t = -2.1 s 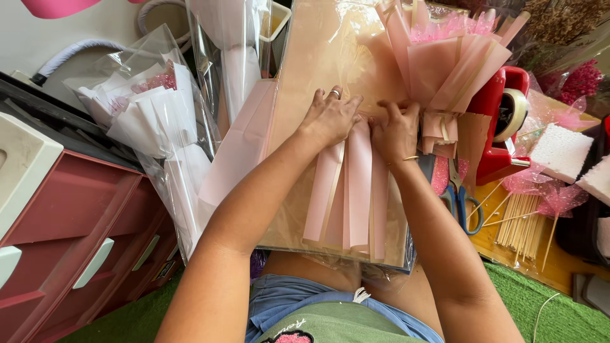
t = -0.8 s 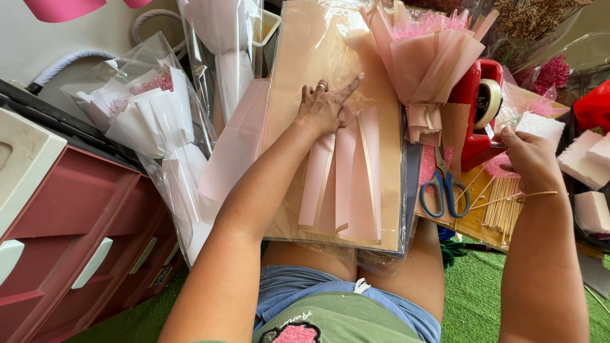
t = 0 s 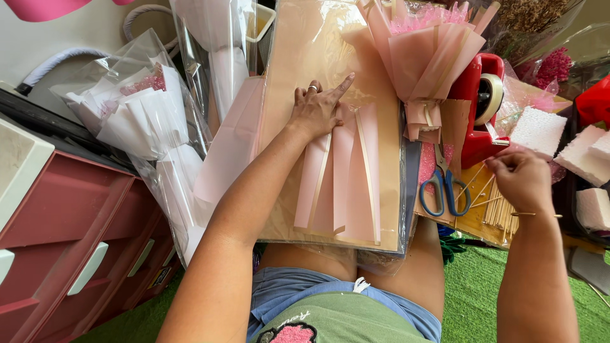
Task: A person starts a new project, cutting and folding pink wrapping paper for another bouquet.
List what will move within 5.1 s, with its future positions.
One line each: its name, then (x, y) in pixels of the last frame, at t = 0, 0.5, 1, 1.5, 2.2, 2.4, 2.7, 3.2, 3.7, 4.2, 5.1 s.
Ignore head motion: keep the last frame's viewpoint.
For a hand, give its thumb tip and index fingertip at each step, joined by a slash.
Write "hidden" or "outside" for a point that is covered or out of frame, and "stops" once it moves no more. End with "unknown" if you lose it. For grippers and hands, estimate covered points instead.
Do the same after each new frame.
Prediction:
left hand: (341, 123)/(353, 76) (340, 123)/(347, 78) (342, 124)/(348, 81) (342, 123)/(349, 82) (343, 125)/(339, 71) (343, 125)/(334, 69) (343, 123)/(331, 67) (342, 126)/(334, 69) (345, 124)/(340, 118) (342, 127)/(342, 107) (346, 127)/(320, 67)
right hand: (489, 163)/(490, 164) (364, 110)/(385, 92) (364, 112)/(380, 94) (363, 110)/(381, 94) (367, 91)/(376, 87) (348, 98)/(350, 100) (344, 109)/(337, 91) (344, 106)/(354, 98) (506, 98)/(510, 103) (520, 132)/(512, 139) (354, 104)/(344, 68)

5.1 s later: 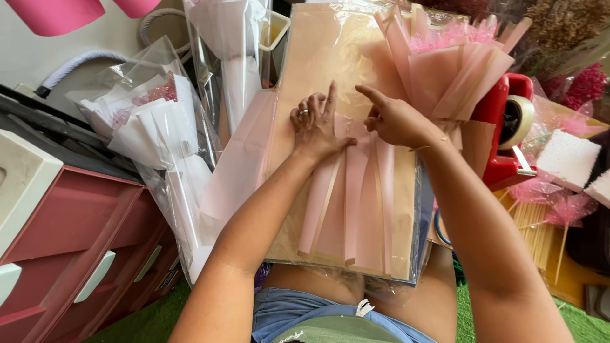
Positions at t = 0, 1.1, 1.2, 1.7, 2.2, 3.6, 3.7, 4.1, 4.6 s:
pleated pink wrapping paper with gold trim: (351, 193) (356, 197) (357, 190) (386, 199) (445, 242) (352, 149) (345, 148) (335, 144) (328, 139)
left hand: (358, 145)/(333, 83) (354, 141)/(343, 101) (357, 138)/(343, 86) (422, 163)/(419, 98) (495, 210)/(507, 142) (321, 205)/(315, 196) (315, 204)/(310, 197) (312, 203)/(305, 195) (310, 199)/(302, 192)
right hand: (367, 123)/(358, 86) (359, 127)/(364, 118) (364, 123)/(368, 112) (442, 151)/(444, 139) (510, 195)/(530, 201) (548, 152)/(554, 156) (537, 150)/(524, 160) (521, 149)/(524, 157) (515, 177)/(516, 182)

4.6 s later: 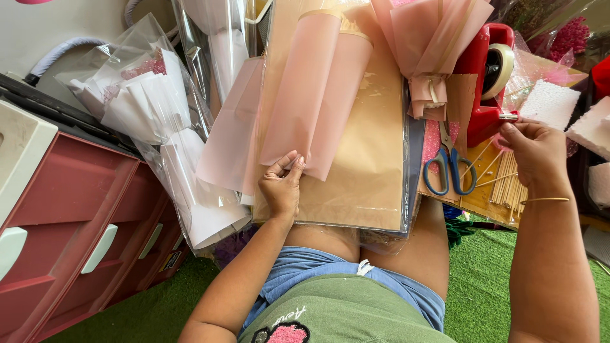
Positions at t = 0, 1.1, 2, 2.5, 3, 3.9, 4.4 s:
pleated pink wrapping paper with gold trim: (316, 97) (332, 102) (327, 104) (323, 102) (323, 100) (342, 99) (343, 99)
left hand: (302, 158)/(295, 153) (324, 171)/(314, 154) (304, 160)/(299, 150) (301, 157)/(297, 148) (301, 157)/(296, 147) (320, 171)/(316, 155) (307, 156)/(301, 148)
right hand: (501, 125)/(502, 130) (326, 166)/(323, 135) (508, 96)/(511, 107) (529, 104)/(532, 111) (508, 125)/(511, 134) (323, 162)/(330, 142) (354, 171)/(354, 146)

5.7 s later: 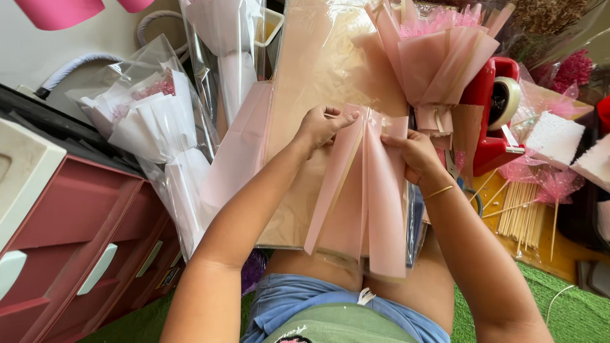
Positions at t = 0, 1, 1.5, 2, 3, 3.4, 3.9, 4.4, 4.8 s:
pleated pink wrapping paper with gold trim: (361, 186) (351, 193) (347, 199) (353, 198) (351, 199) (353, 200) stops
left hand: (356, 116)/(338, 114) (342, 124)/(342, 118) (339, 128)/(343, 122) (332, 128)/(336, 124) (322, 129)/(325, 131) (324, 130)/(323, 136) (332, 138)/(333, 142) (346, 140)/(349, 137) (346, 139)/(349, 138)
right hand: (380, 135)/(386, 135) (371, 130)/(373, 123) (361, 133)/(361, 124) (364, 135)/(362, 124) (363, 131)/(361, 129) (366, 132)/(363, 132) (367, 132)/(362, 134) (373, 138)/(381, 121) (384, 136)/(379, 134)

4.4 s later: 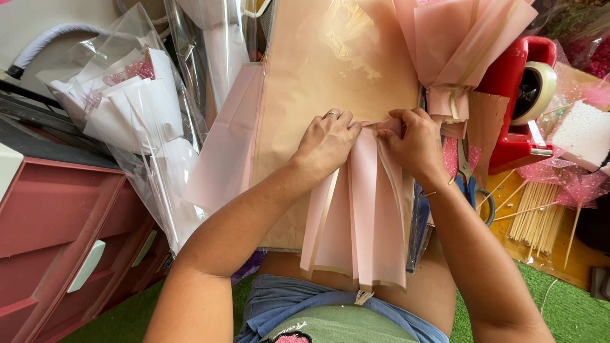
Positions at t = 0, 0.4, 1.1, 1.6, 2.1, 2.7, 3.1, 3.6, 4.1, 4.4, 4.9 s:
left hand: (351, 134)/(354, 129) (351, 132)/(354, 130) (346, 132)/(354, 131) (349, 136)/(362, 130) (350, 136)/(367, 130) (349, 136)/(366, 129) (350, 135)/(367, 130) (344, 139)/(369, 124) (343, 140)/(367, 126) stops
right hand: (382, 132)/(392, 113) (395, 130)/(389, 128) (391, 135)/(375, 129) (391, 140)/(377, 135) (392, 147)/(379, 140) (397, 139)/(393, 142) (435, 158)/(426, 139) (548, 129)/(551, 134) (533, 154)/(527, 160) (520, 167)/(514, 164) (394, 137)/(404, 131)

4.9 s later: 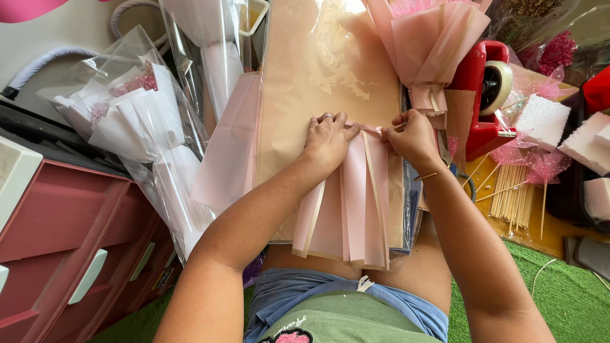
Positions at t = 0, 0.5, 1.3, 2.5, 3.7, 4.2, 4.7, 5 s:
left hand: (346, 133)/(356, 128) (347, 132)/(358, 128) (340, 139)/(356, 126) (339, 142)/(358, 125) (330, 141)/(349, 106) (325, 136)/(353, 98) (316, 138)/(334, 93) (316, 134)/(332, 100)
right hand: (382, 133)/(390, 127) (381, 137)/(386, 136) (526, 117)/(527, 131) (432, 148)/(428, 145) (357, 131)/(364, 133) (351, 133)/(343, 131) (428, 117)/(416, 107) (536, 135)/(541, 136)

